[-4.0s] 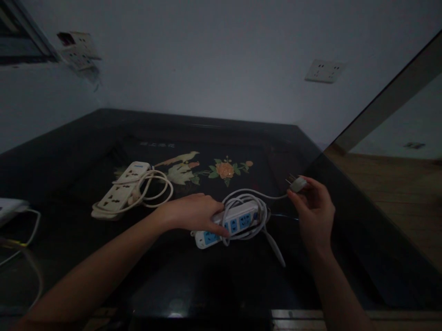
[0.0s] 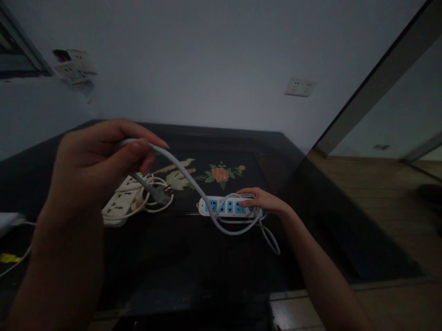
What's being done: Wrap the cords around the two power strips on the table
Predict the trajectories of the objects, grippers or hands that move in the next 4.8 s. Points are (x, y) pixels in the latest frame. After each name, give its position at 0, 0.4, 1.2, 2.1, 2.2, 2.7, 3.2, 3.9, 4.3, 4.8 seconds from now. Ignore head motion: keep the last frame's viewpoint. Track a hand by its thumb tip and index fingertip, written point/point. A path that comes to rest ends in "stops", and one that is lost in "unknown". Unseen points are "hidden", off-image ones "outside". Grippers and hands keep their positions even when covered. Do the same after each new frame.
white power strip with blue sockets and cord: (228, 207) (227, 222) (230, 220) (232, 227) stops
left hand: (152, 143)/(161, 144) (165, 142)/(175, 139) (171, 134)/(178, 128) (212, 163)/(217, 158) (217, 164)/(220, 159) (245, 168)/(249, 167) (253, 174)/(259, 167) (231, 171)/(228, 181) (218, 161)/(217, 168) (206, 175)/(208, 168)
right hand: (239, 205)/(234, 198) (240, 211)/(231, 204) (261, 193)/(255, 193) (258, 202)/(252, 201) (258, 203)/(251, 202) (267, 210)/(252, 204) (258, 207)/(252, 203) (255, 212)/(248, 200) (255, 212)/(247, 202) (250, 211)/(242, 202)

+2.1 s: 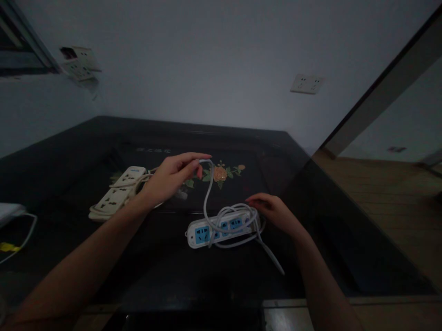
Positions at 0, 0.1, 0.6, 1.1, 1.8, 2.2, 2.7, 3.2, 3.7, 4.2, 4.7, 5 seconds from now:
white power strip with blue sockets and cord: (221, 229) (222, 229) (221, 227) (221, 229) (221, 232) (220, 231) (220, 229) (220, 231) (225, 216) (229, 208) (235, 210) (239, 203)
left hand: (202, 162)/(209, 157) (207, 163)/(212, 158) (241, 168)/(246, 167) (249, 174)/(256, 168) (225, 170)/(221, 181) (211, 160)/(210, 167) (200, 174)/(203, 167) (208, 212)/(225, 209) (208, 229)/(218, 213) (188, 210)/(195, 209) (181, 158)/(184, 156) (167, 157)/(158, 162)
right hand: (252, 204)/(246, 203) (252, 205)/(246, 204) (261, 212)/(245, 206) (251, 209)/(246, 205) (248, 215)/(242, 202) (248, 215)/(241, 203) (243, 213)/(236, 203) (239, 228)/(233, 208) (244, 216)/(240, 199) (248, 208)/(246, 195) (253, 210)/(249, 198) (257, 205)/(254, 196)

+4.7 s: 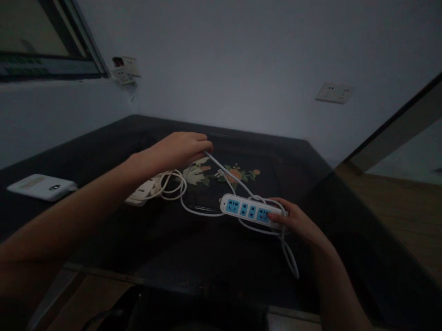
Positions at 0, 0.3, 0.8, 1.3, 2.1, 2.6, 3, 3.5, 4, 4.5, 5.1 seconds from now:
white power strip with blue sockets and cord: (250, 211) (255, 205) (262, 198) (261, 198) (254, 215) (254, 215) (255, 215) (254, 215) (256, 216) (258, 217) (259, 222)
left hand: (206, 156)/(208, 155) (193, 154)/(184, 158) (190, 207)/(194, 209) (227, 228)/(236, 224) (212, 148)/(215, 147) (215, 164)/(218, 162) (222, 169)/(216, 169) (233, 177)/(230, 172) (228, 161)/(227, 158) (257, 171)/(255, 172) (261, 209)/(262, 207)
right hand: (268, 214)/(264, 202) (272, 209)/(269, 201) (275, 203)/(276, 196) (275, 204)/(276, 196) (273, 216)/(268, 206) (274, 215)/(268, 207) (275, 209)/(270, 209) (275, 206)/(269, 207) (275, 205)/(270, 207) (275, 206)/(272, 207) (275, 216)/(269, 203)

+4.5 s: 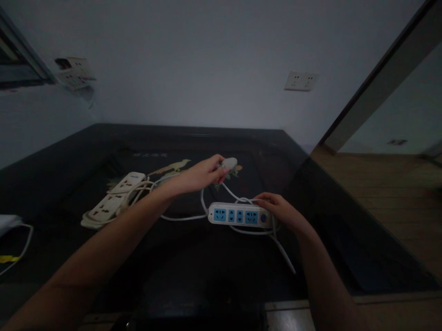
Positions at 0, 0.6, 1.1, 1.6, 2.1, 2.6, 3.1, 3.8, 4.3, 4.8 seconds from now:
white power strip with blue sockets and cord: (238, 216) (239, 222) (240, 221) (240, 221) (238, 221) (239, 222) (243, 222) (236, 249) (207, 246) (179, 216)
left hand: (229, 170)/(228, 171) (240, 208)/(241, 205) (242, 206)/(245, 193) (250, 205)/(245, 197) (252, 205)/(243, 200) (249, 202)/(245, 201) (235, 225)/(238, 213) (221, 256)/(228, 238) (183, 257)/(192, 235) (162, 226)/(170, 212)
right hand: (255, 202)/(252, 203) (254, 212)/(248, 200) (254, 209)/(249, 192) (263, 191)/(258, 189) (258, 194)/(251, 198) (256, 204)/(248, 195) (253, 205)/(249, 195) (276, 143)/(281, 147) (321, 87)/(328, 89) (278, 164)/(279, 161)

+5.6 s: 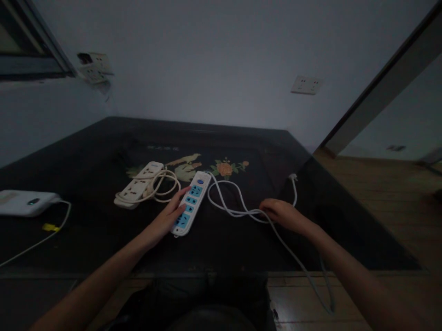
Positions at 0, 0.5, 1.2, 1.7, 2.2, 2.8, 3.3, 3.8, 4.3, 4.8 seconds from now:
white power strip with blue sockets and cord: (191, 203) (196, 208) (199, 202) (199, 203) (194, 203) (189, 201) (186, 204) (186, 210) (195, 214) (200, 217)
left hand: (188, 202)/(188, 188) (196, 212)/(199, 197) (280, 226)/(271, 235) (218, 143)/(223, 155) (161, 112)/(177, 118) (149, 98)/(168, 114) (178, 118)/(192, 129) (166, 116)/(179, 113) (153, 112)/(154, 103) (176, 121)/(180, 120)
right hand: (266, 211)/(260, 214) (274, 186)/(266, 181) (261, 178)/(257, 169) (269, 174)/(265, 176) (258, 189)/(257, 192) (252, 190)/(248, 183) (207, 199)/(207, 199) (272, 164)/(267, 165) (297, 159)/(295, 161) (283, 178)/(284, 174)

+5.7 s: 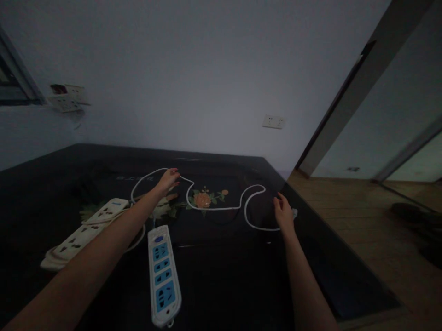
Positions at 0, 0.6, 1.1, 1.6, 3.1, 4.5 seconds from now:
white power strip with blue sockets and cord: (163, 272) (166, 273) (187, 271) (188, 270) (179, 287) (179, 286)
left hand: (182, 174)/(181, 171) (174, 253)/(183, 244) (202, 255)/(211, 239) (222, 205)/(219, 209) (195, 107)/(198, 113) (169, 119)/(174, 123)
right hand: (276, 200)/(276, 194) (286, 220)/(276, 218) (250, 227)/(245, 219) (265, 177)/(260, 172) (311, 165)/(315, 170) (342, 149)/(323, 140)

